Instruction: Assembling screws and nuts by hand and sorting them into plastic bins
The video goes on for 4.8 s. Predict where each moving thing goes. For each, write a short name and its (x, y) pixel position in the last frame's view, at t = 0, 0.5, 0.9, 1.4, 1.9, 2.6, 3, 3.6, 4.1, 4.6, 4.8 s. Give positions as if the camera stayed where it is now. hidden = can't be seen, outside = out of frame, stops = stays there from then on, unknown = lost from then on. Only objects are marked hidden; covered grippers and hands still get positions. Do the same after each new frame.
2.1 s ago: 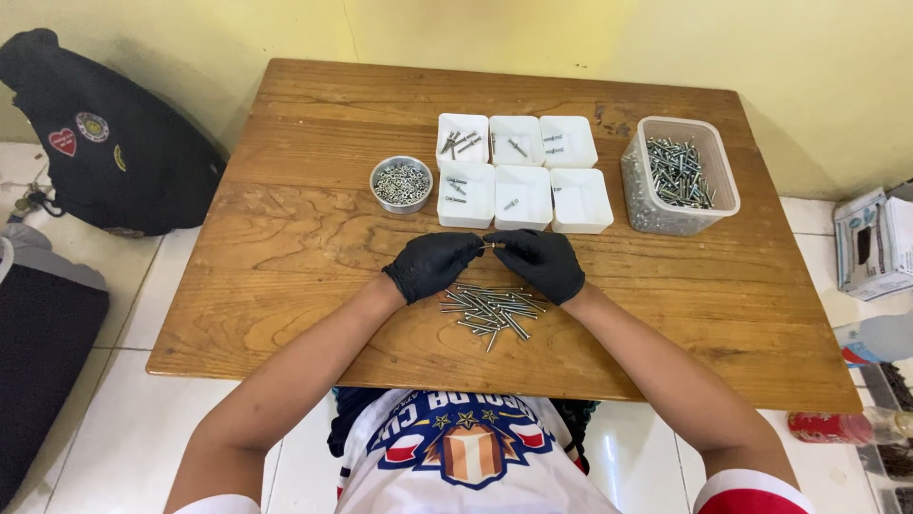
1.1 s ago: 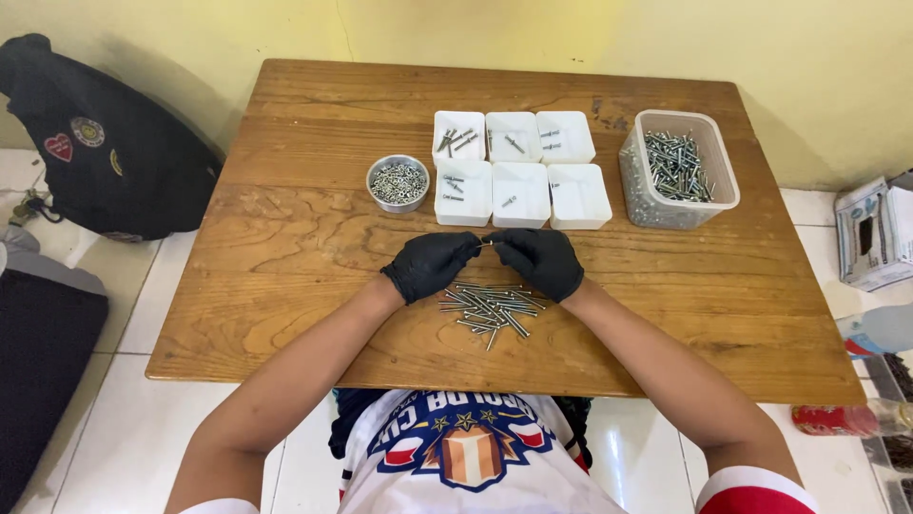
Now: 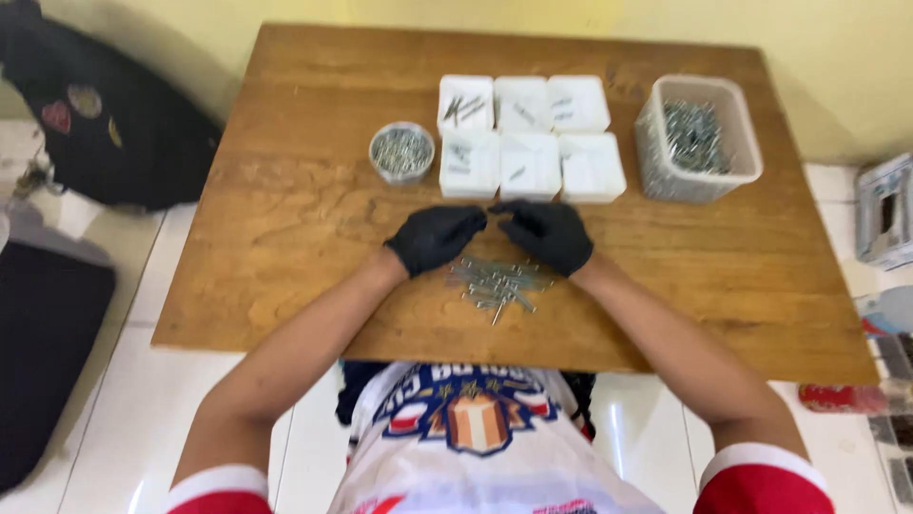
long silver screw: (492, 216) (489, 216) (490, 218) (490, 213) (489, 217) (492, 220) (498, 223) (486, 219) (470, 223) stops

